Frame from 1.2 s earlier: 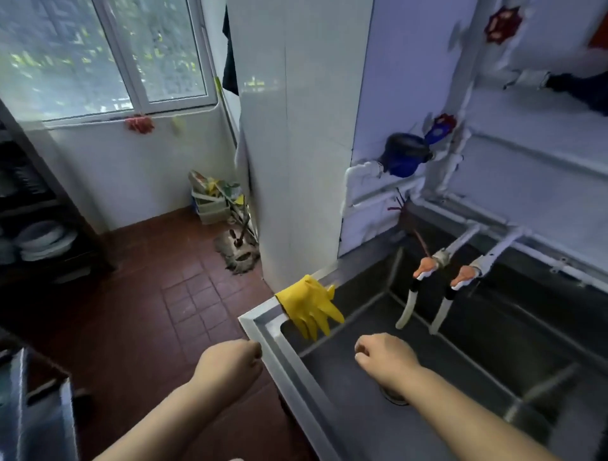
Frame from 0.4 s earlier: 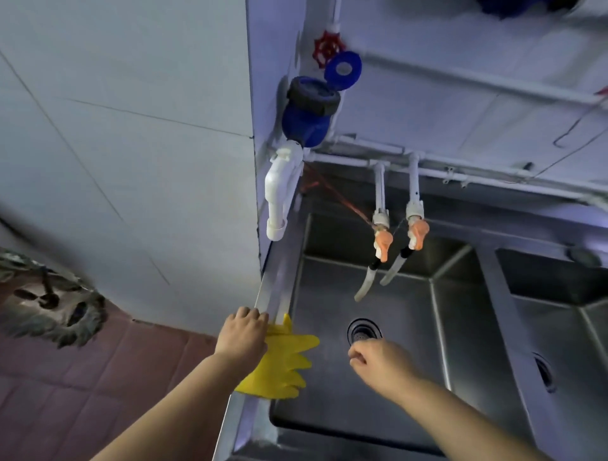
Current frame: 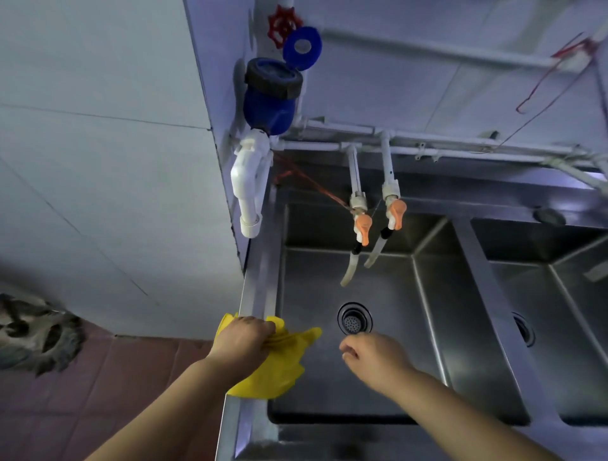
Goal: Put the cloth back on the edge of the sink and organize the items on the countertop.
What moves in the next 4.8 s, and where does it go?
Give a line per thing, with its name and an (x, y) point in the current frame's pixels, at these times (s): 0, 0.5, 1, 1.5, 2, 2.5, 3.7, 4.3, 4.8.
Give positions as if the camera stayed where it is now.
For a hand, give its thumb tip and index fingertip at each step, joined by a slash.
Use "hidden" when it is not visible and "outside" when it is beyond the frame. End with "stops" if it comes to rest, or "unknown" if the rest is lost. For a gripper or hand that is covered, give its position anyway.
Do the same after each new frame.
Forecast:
yellow rubber glove: (273, 362) (396, 371) outside outside outside outside outside outside outside
left hand: (259, 351)/(263, 346) (400, 369)/(403, 361) outside outside outside outside outside outside outside
right hand: (343, 345)/(337, 342) (419, 376)/(410, 320) outside outside outside outside outside outside outside

